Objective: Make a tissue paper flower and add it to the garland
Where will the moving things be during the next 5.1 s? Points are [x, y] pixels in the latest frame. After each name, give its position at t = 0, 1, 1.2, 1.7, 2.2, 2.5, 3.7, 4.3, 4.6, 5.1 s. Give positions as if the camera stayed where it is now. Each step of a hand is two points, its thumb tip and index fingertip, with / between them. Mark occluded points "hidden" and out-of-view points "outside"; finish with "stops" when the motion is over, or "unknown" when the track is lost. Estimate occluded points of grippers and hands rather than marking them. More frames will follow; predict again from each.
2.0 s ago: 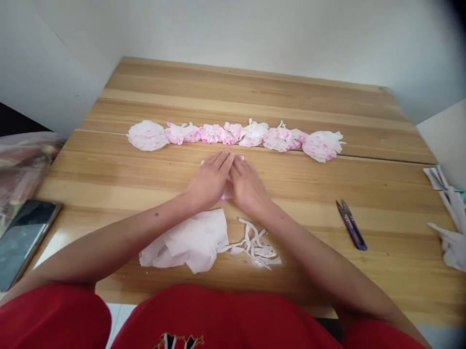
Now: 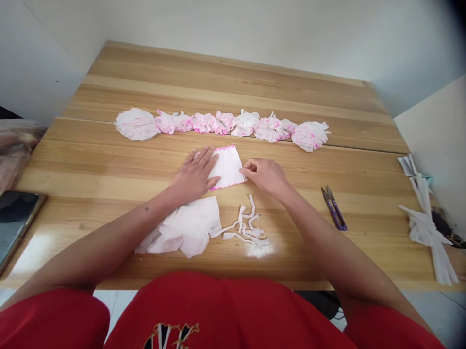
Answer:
white tissue sheet with pink edges: [224, 168] [224, 167] [224, 166] [225, 166] [225, 167] [221, 163] [221, 168] [220, 170] [217, 170] [214, 165]
left hand: [218, 177]/[217, 156] [218, 177]/[218, 157] [219, 177]/[218, 156] [219, 177]/[221, 154] [219, 177]/[220, 154] [219, 178]/[217, 154] [211, 178]/[204, 155] [197, 156]/[192, 138] [206, 158]/[192, 130] [211, 152]/[212, 155]
right hand: [243, 170]/[245, 173] [241, 165]/[244, 168] [239, 163]/[244, 167] [241, 173]/[242, 163] [245, 172]/[245, 159] [219, 191]/[216, 166] [235, 168]/[236, 147] [211, 163]/[210, 152] [212, 160]/[212, 157] [238, 143]/[241, 113]

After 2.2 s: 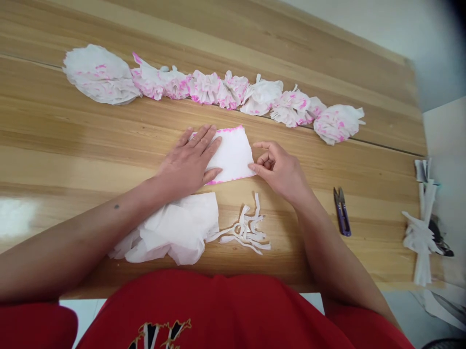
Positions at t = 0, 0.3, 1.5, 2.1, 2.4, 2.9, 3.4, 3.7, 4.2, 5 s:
white tissue sheet with pink edges: [228, 155] [224, 150] [223, 155] [221, 157] [219, 159] [217, 157] [246, 178] [239, 173] [227, 164] [243, 159]
left hand: [220, 168]/[224, 137] [220, 169]/[220, 136] [209, 168]/[203, 135] [193, 139]/[188, 109] [206, 144]/[187, 97] [218, 138]/[216, 141] [255, 161]/[249, 154] [246, 158]/[232, 151] [216, 140]/[215, 148] [216, 118]/[234, 149]
right hand: [253, 164]/[254, 147] [220, 188]/[217, 154] [241, 158]/[245, 129] [211, 147]/[210, 132] [213, 146]/[213, 141] [261, 128]/[269, 76] [278, 177]/[239, 157] [256, 162]/[242, 152] [253, 139]/[234, 147] [259, 143]/[248, 148]

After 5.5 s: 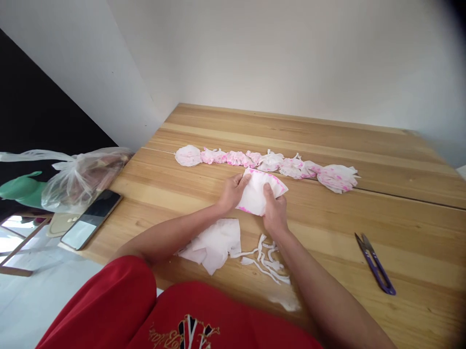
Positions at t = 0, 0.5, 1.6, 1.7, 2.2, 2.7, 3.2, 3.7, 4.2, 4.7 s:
left hand: [251, 174]/[241, 186] [248, 173]/[242, 185] [246, 173]/[237, 186] [246, 174]/[236, 186] [247, 176]/[240, 187] [250, 177]/[245, 189] [252, 181]/[249, 191] [254, 184]/[253, 193] [256, 190]/[255, 200] [254, 183]/[248, 192]
right hand: [263, 184]/[260, 184] [263, 184]/[259, 182] [256, 185]/[256, 183] [256, 185]/[256, 183] [252, 188]/[255, 183] [250, 188]/[254, 184] [252, 186]/[257, 184] [256, 185]/[257, 185] [268, 179]/[271, 183] [258, 183]/[258, 184]

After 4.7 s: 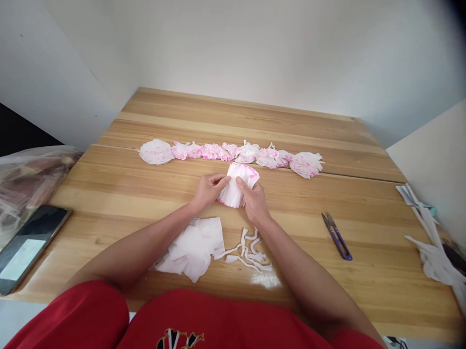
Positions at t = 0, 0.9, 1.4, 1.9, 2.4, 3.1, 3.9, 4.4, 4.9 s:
white tissue sheet with pink edges: [237, 185] [237, 184] [238, 184] [237, 183] [238, 186] [237, 185] [236, 182] [248, 195] [242, 200]
left hand: [232, 179]/[227, 188] [232, 175]/[225, 187] [234, 178]/[231, 184] [230, 174]/[228, 181] [231, 176]/[232, 184] [229, 175]/[223, 186] [225, 171]/[223, 181] [241, 183]/[242, 184] [218, 196]/[220, 180]
right hand: [237, 178]/[237, 178] [232, 180]/[233, 177] [234, 180]/[235, 178] [234, 179]/[236, 174] [232, 181]/[234, 178] [231, 181]/[232, 180] [239, 175]/[240, 164] [248, 180]/[246, 178] [259, 184]/[257, 185]

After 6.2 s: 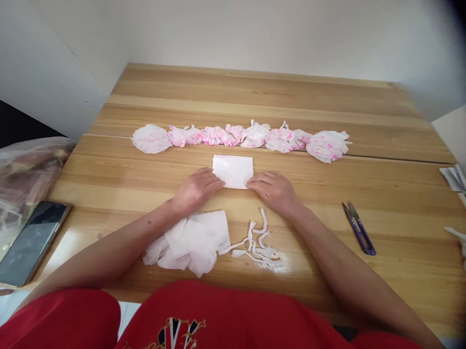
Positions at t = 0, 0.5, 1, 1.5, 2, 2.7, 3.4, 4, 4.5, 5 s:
white tissue sheet with pink edges: [233, 172] [232, 173] [232, 173] [232, 174] [241, 182] [231, 189] [230, 190] [229, 190] [229, 188] [232, 186]
left hand: [219, 187]/[224, 187] [220, 187]/[217, 192] [219, 190]/[221, 189] [218, 190]/[219, 191] [220, 184]/[223, 185] [219, 174]/[222, 173] [217, 170]/[217, 174] [217, 172]/[216, 176] [215, 172]/[214, 178] [216, 170]/[216, 173]
right hand: [251, 186]/[246, 188] [251, 188]/[247, 192] [250, 191]/[246, 192] [251, 189]/[248, 191] [265, 182]/[261, 180] [250, 177]/[247, 178] [251, 176]/[246, 178] [249, 180]/[243, 180] [251, 179]/[246, 182] [254, 175]/[250, 175]

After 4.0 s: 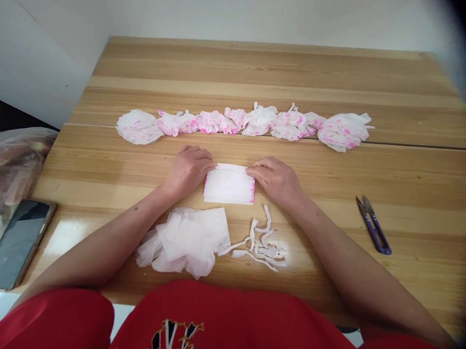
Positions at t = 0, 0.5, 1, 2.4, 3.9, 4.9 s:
white tissue sheet with pink edges: [229, 184] [230, 183] [232, 180] [234, 174] stops
left hand: [215, 165]/[214, 169] [213, 165]/[212, 171] [213, 163]/[214, 166] [214, 181]/[214, 183] [214, 183]/[214, 186] [213, 176]/[214, 181]
right hand: [252, 173]/[245, 173] [253, 172]/[248, 175] [258, 168]/[253, 168] [256, 185]/[251, 188] [254, 190]/[251, 190] [257, 181]/[247, 178]

